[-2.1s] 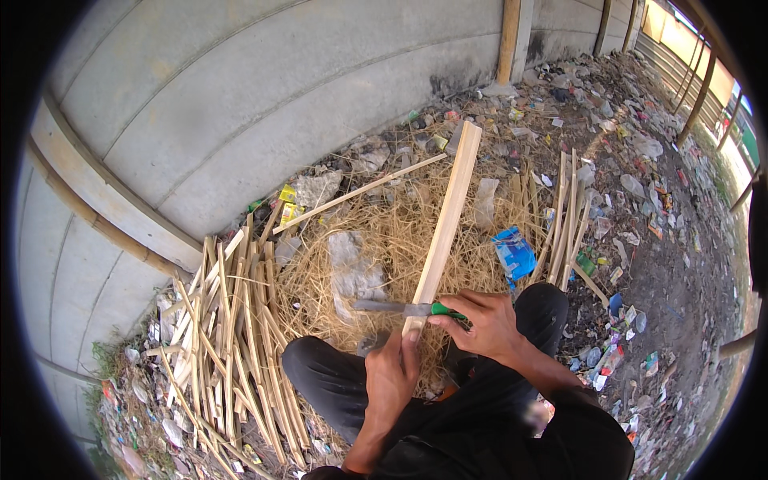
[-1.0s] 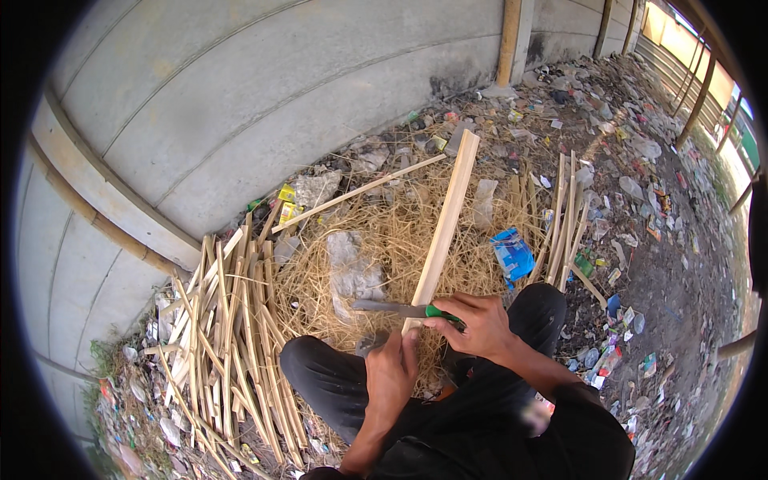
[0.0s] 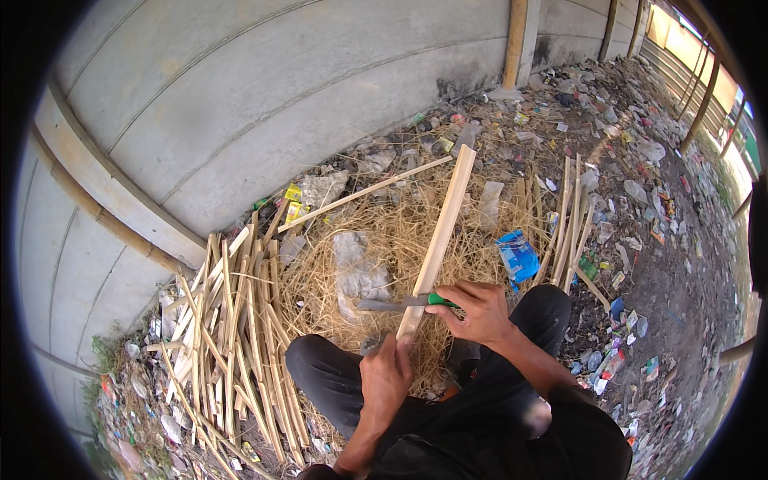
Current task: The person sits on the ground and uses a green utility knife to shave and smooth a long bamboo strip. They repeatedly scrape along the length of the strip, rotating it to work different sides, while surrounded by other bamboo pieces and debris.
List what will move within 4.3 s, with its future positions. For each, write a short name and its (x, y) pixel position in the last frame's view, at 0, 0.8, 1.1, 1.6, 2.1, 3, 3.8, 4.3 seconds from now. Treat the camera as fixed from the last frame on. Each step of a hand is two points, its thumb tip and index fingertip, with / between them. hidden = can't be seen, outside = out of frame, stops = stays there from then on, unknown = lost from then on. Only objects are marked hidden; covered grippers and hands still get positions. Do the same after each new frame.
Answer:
long bamboo strip: (428, 271) (413, 287) (432, 271) (433, 267) (434, 286) (411, 310) (405, 294) (401, 293)
green utility knife: (437, 300) (451, 284) (432, 314) (439, 302) (464, 258) (490, 252) (460, 310) (458, 317)
left hand: (404, 339)/(399, 353) (392, 351)/(393, 365) (408, 342)/(403, 355) (410, 336)/(404, 353) (408, 351)/(403, 366) (401, 357)/(409, 363) (422, 332)/(401, 316) (419, 325)/(414, 319)
right hand: (430, 309)/(438, 295) (447, 290)/(452, 278) (426, 326)/(432, 309) (431, 317)/(438, 302) (457, 266)/(464, 256) (490, 234)/(472, 242) (455, 323)/(463, 305) (452, 330)/(458, 311)

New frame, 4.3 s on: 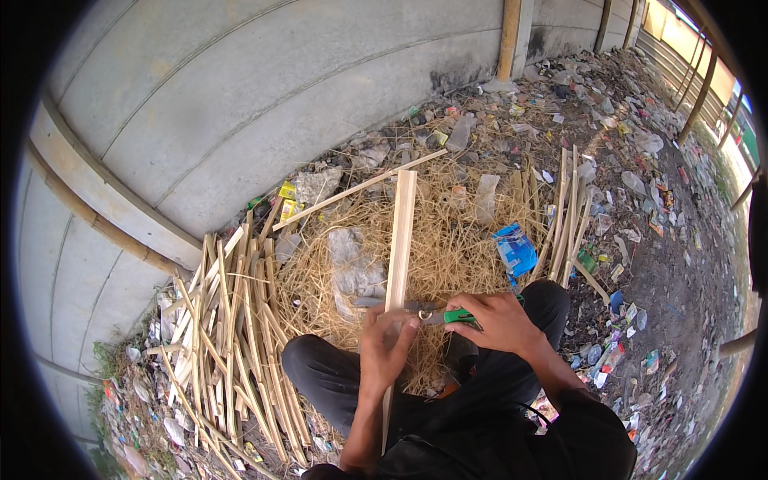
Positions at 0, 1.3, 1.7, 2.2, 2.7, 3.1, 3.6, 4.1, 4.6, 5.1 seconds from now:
long bamboo strip: (396, 292) (405, 293) (397, 291) (417, 285) (425, 288) (424, 289) (425, 289) (438, 307) (426, 295) (427, 292)
green utility knife: (454, 316) (462, 319) (484, 288) (458, 301) (446, 306) (434, 320) (434, 315) (486, 241) (439, 308) (437, 310)
left hand: (415, 323)/(409, 318) (430, 328)/(420, 323) (420, 325)/(406, 309) (403, 321)/(415, 321) (415, 333)/(424, 323) (413, 328)/(422, 332) (410, 326)/(418, 332) (417, 346)/(422, 356) (407, 336)/(416, 344) (411, 327)/(414, 331)
right hand: (448, 329)/(454, 309) (460, 333)/(463, 312) (480, 301)/(488, 281) (452, 316)/(461, 293) (440, 321)/(449, 299) (431, 331)/(436, 312) (429, 328)/(439, 308) (478, 250)/(488, 237) (437, 316)/(443, 299) (432, 322)/(441, 303)

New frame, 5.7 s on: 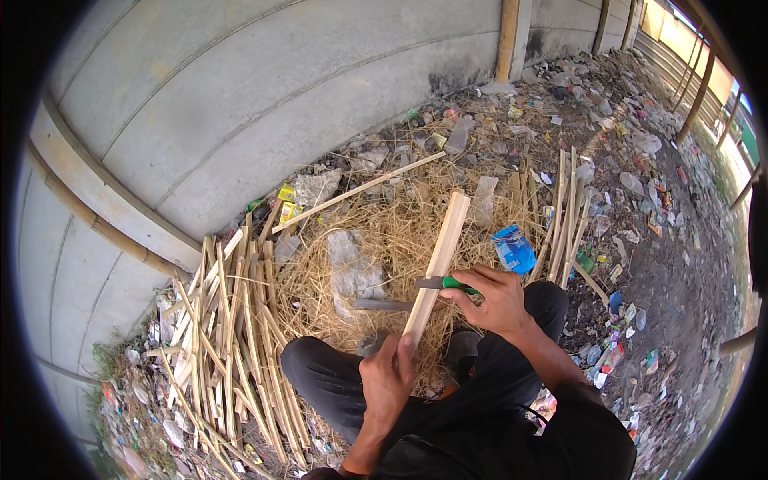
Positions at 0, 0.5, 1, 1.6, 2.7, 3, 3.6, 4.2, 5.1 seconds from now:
long bamboo strip: (424, 304) (417, 315) (426, 295) (420, 324) (431, 299) (427, 309) (430, 307) (430, 317) (427, 302)
green utility knife: (450, 283) (476, 260) (435, 307) (522, 216) (441, 313) (451, 296) (448, 307) (480, 260) (443, 311)
left hand: (406, 337)/(409, 346) (401, 347)/(404, 354) (408, 334)/(407, 332) (402, 353)/(402, 350) (417, 339)/(417, 332) (416, 343)/(414, 340) (412, 339)/(420, 351) (412, 352)/(418, 363) (419, 339)/(412, 328)
right hand: (446, 290)/(453, 276) (468, 268)/(476, 254) (429, 320)/(438, 302) (503, 222)/(512, 214) (436, 325)/(444, 306) (447, 304)/(455, 289) (441, 317)/(450, 301) (476, 259)/(486, 248) (438, 320)/(445, 304)

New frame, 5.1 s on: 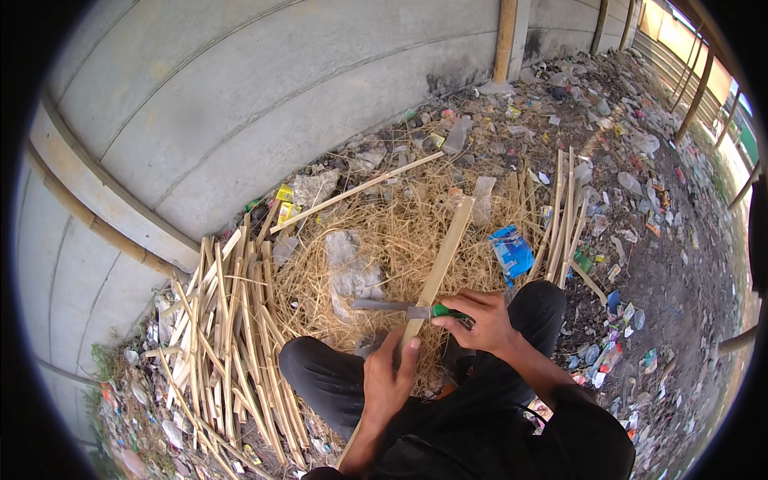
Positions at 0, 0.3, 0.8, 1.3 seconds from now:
long bamboo strip: (424, 302) (426, 327) (424, 312) (422, 313)
green utility knife: (439, 311) (491, 242) (449, 302) (445, 301)
left hand: (416, 339)/(409, 328) (417, 358)/(413, 351) (411, 342)/(418, 343) (414, 341)/(409, 339)
right hand: (435, 320)/(442, 304) (487, 245)/(495, 237) (443, 311)/(452, 296) (438, 310)/(447, 295)

